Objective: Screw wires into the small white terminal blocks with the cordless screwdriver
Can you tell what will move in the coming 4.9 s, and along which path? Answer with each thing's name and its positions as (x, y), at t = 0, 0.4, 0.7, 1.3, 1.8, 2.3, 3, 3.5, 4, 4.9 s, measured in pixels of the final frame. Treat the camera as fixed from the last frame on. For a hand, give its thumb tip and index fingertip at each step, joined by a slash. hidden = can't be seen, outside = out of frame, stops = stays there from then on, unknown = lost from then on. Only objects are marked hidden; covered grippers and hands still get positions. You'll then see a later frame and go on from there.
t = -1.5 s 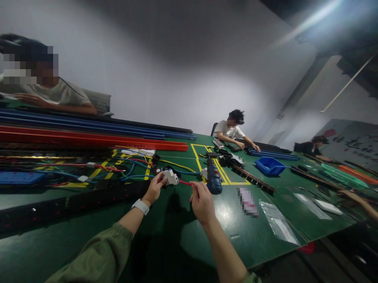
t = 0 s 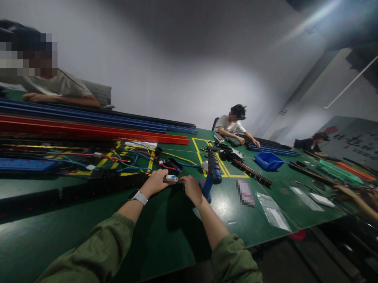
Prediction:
blue cordless screwdriver: (211, 178) (211, 178) (211, 178) (211, 178) (211, 178) (209, 178) (203, 210) stops
left hand: (172, 182)/(168, 179) (171, 182)/(177, 176) (173, 181)/(177, 179) (175, 181)/(179, 179) (175, 181)/(180, 179) (178, 181)/(181, 179) (175, 178)/(180, 176) (175, 178)/(180, 175) unknown
right hand: (185, 181)/(180, 180) (182, 180)/(178, 179) (182, 179)/(178, 178) (183, 180)/(181, 174) (200, 196)/(199, 194) (204, 174)/(206, 168) (193, 200)/(193, 199) (191, 204)/(192, 202) stops

